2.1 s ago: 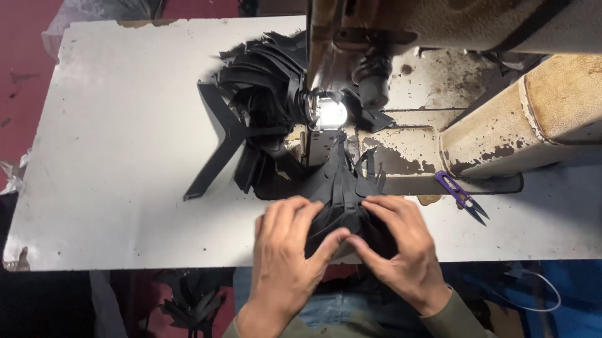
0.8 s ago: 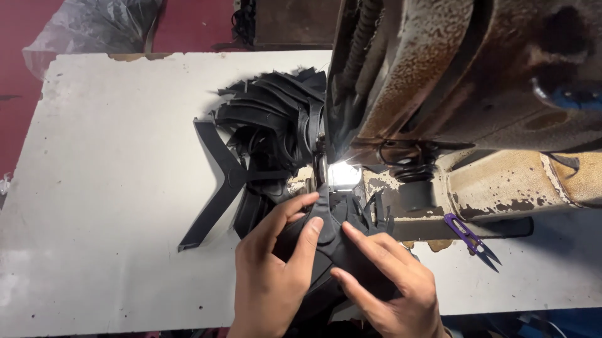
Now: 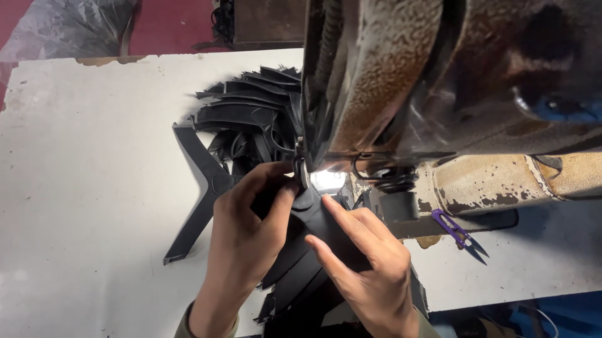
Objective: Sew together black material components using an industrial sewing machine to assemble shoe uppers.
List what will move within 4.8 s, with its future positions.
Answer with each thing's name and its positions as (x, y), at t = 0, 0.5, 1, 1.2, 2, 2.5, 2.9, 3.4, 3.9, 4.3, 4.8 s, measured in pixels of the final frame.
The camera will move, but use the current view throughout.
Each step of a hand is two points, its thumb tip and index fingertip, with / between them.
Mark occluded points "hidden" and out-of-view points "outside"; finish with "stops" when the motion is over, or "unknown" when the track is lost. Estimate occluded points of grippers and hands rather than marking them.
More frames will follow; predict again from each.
black Y-shaped strap piece: (309, 202) (318, 196) (300, 202) (302, 206) (305, 191) (278, 186) (271, 160) (246, 118) stops
black Y-shaped strap piece: hidden hidden hidden hidden hidden hidden (340, 285) (353, 272) (311, 263) (308, 240) (298, 207)
left hand: (290, 195)/(297, 173) (280, 188)/(296, 165) (285, 199)/(284, 164) (250, 188)/(258, 160) (285, 195)/(294, 187) (306, 218)/(304, 205) (308, 201)/(293, 173) (335, 272)/(328, 243) (295, 226)/(294, 197) (296, 239)/(288, 209) (281, 208)/(286, 183)
right hand: (312, 242)/(324, 198) (318, 222)/(326, 175) (317, 236)/(317, 196) (321, 237)/(317, 198) (333, 212)/(321, 174) (364, 198)/(349, 174) (348, 309)/(348, 261) (354, 320)/(361, 284) (316, 306)/(323, 261) (322, 282)/(326, 232) (307, 248)/(315, 201)

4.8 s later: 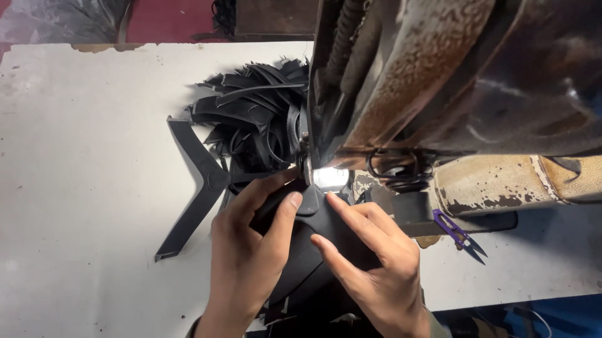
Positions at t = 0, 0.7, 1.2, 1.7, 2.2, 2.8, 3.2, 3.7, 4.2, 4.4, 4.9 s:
black Y-shaped strap piece: (309, 203) (316, 186) (304, 199) (315, 201) (304, 187) (289, 141) (266, 102) stops
black Y-shaped strap piece: hidden hidden hidden hidden hidden (359, 290) (350, 268) (317, 258) (313, 230) (313, 220) (308, 206)
left hand: (293, 203)/(297, 177) (286, 190)/(297, 172) (268, 174)/(254, 163) (284, 186)/(299, 174) (306, 211)/(300, 190) (316, 209)/(302, 187) (357, 277)/(349, 253) (312, 213)/(309, 180) (304, 236)/(301, 201) (299, 225)/(297, 197) (292, 210)/(297, 185)
right hand: (317, 245)/(328, 197) (326, 206)/(333, 171) (325, 234)/(318, 194) (324, 230)/(329, 185) (353, 190)/(351, 179) (365, 311)/(370, 284) (352, 298)/(345, 278) (319, 300)/(330, 257) (328, 276)/(336, 227) (326, 264)/(335, 216) (321, 253)/(330, 204)

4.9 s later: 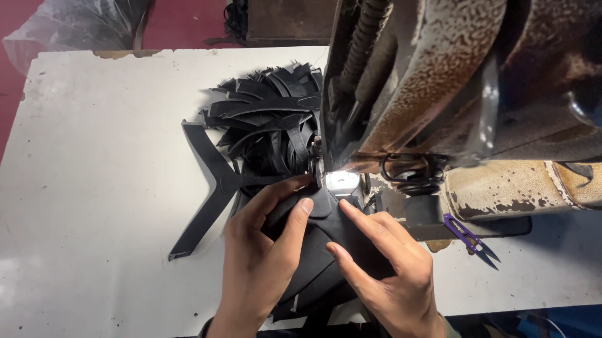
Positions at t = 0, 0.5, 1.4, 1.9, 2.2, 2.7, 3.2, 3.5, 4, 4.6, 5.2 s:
black Y-shaped strap piece: (320, 207) (328, 194) (315, 193) (323, 196) (321, 181) (281, 167) (281, 115) (281, 115) (281, 115) (281, 115) hidden
black Y-shaped strap piece: hidden hidden hidden hidden hidden hidden (364, 277) (375, 251) (321, 271) (320, 234) (316, 196)
left hand: (304, 209)/(309, 186) (303, 191)/(313, 167) (304, 198)/(303, 178) (292, 186)/(305, 171) (302, 193)/(310, 183) (315, 205)/(306, 176) (329, 224)/(312, 192) (348, 260)/(330, 218) (319, 229)/(308, 179) (310, 235)/(303, 201) (295, 190)/(309, 166)
right hand: (332, 253)/(341, 204) (327, 234)/(340, 190) (325, 240)/(331, 196) (333, 224)/(338, 182) (350, 189)/(347, 172) (366, 226)/(370, 186) (374, 271)/(375, 229) (380, 279)/(383, 233) (316, 317)/(335, 271) (331, 279)/(341, 228) (318, 235)/(330, 190)

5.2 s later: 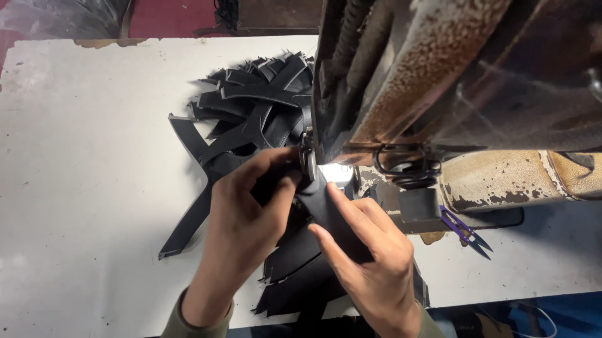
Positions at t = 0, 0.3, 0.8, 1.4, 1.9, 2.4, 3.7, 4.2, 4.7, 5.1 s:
black Y-shaped strap piece: (315, 192) (318, 189) (306, 181) (316, 190) (321, 187) (313, 173) (278, 88) (278, 88) hidden hidden
black Y-shaped strap piece: hidden hidden hidden hidden hidden (341, 249) (320, 261) (317, 215) (315, 190) (319, 182)
left hand: (293, 186)/(307, 161) (283, 183)/(301, 162) (296, 190)/(291, 178) (286, 180)/(297, 163) (287, 177)/(301, 165) (300, 198)/(301, 170) (314, 207)/(311, 167) (307, 224)/(301, 192) (292, 188)/(301, 158) (288, 185)/(299, 165)
right hand: (317, 232)/(330, 185) (320, 218)/(329, 172) (330, 229)/(317, 192) (339, 227)/(328, 188) (324, 221)/(333, 176) (347, 179)/(345, 170) (327, 301)/(339, 256) (338, 265)/(345, 215) (321, 234)/(333, 189) (330, 208)/(334, 167)

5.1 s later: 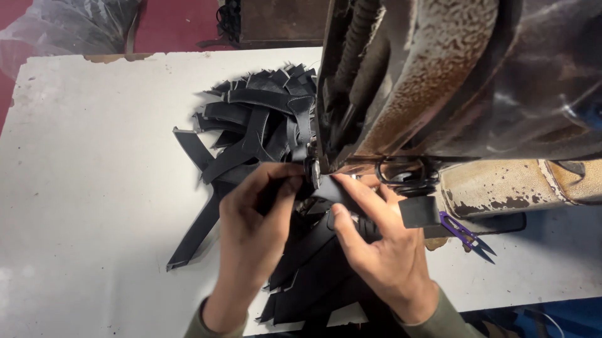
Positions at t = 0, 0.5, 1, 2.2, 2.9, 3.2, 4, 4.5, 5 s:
black Y-shaped strap piece: (326, 190) (308, 210) (317, 197) (294, 100) (294, 100) (294, 100) hidden hidden hidden
black Y-shaped strap piece: hidden hidden hidden (379, 275) (323, 272) (321, 253) (321, 199) (322, 187) (315, 202)
left hand: (295, 192)/(306, 173) (296, 194)/(291, 184) (295, 198)/(302, 179) (339, 247)/(324, 214) (317, 222)/(311, 178) (316, 210)/(309, 169) (299, 195)/(313, 171) (296, 194)/(304, 177) (293, 193)/(304, 178)
right hand: (336, 214)/(340, 174) (336, 245)/(324, 203) (348, 235)/(360, 183) (384, 304)/(389, 263) (327, 307)/(338, 264) (330, 292)/(340, 247) (322, 240)/(337, 194) (340, 206)/(345, 176) (335, 235)/(326, 195)

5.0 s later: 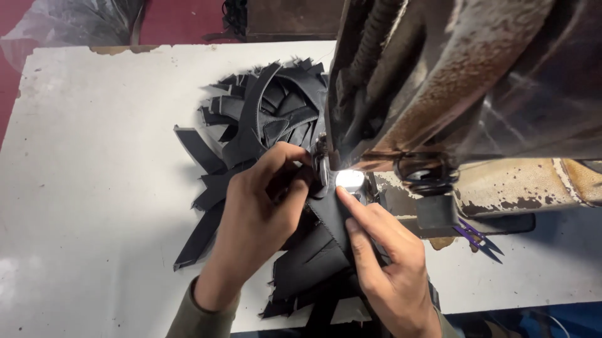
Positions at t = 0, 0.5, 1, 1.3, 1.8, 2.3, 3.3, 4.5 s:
black Y-shaped strap piece: (326, 199) (335, 181) (305, 160) (304, 140) (306, 99) (306, 99) hidden hidden
black Y-shaped strap piece: hidden hidden hidden (362, 244) (349, 268) (330, 252) (327, 192) (333, 191)
left hand: (303, 190)/(315, 174) (308, 193)/(317, 180) (328, 203)/(316, 173) (330, 192)/(318, 166) (346, 249)/(343, 217) (321, 207)/(318, 168) (300, 187)/(317, 170) (300, 184)/(314, 175)
right hand: (345, 234)/(337, 192) (356, 199)/(352, 173) (379, 209)/(384, 180) (365, 274)/(369, 227) (349, 313)/(362, 289) (335, 292)/(347, 246) (327, 222)/(340, 178) (344, 215)/(345, 173)

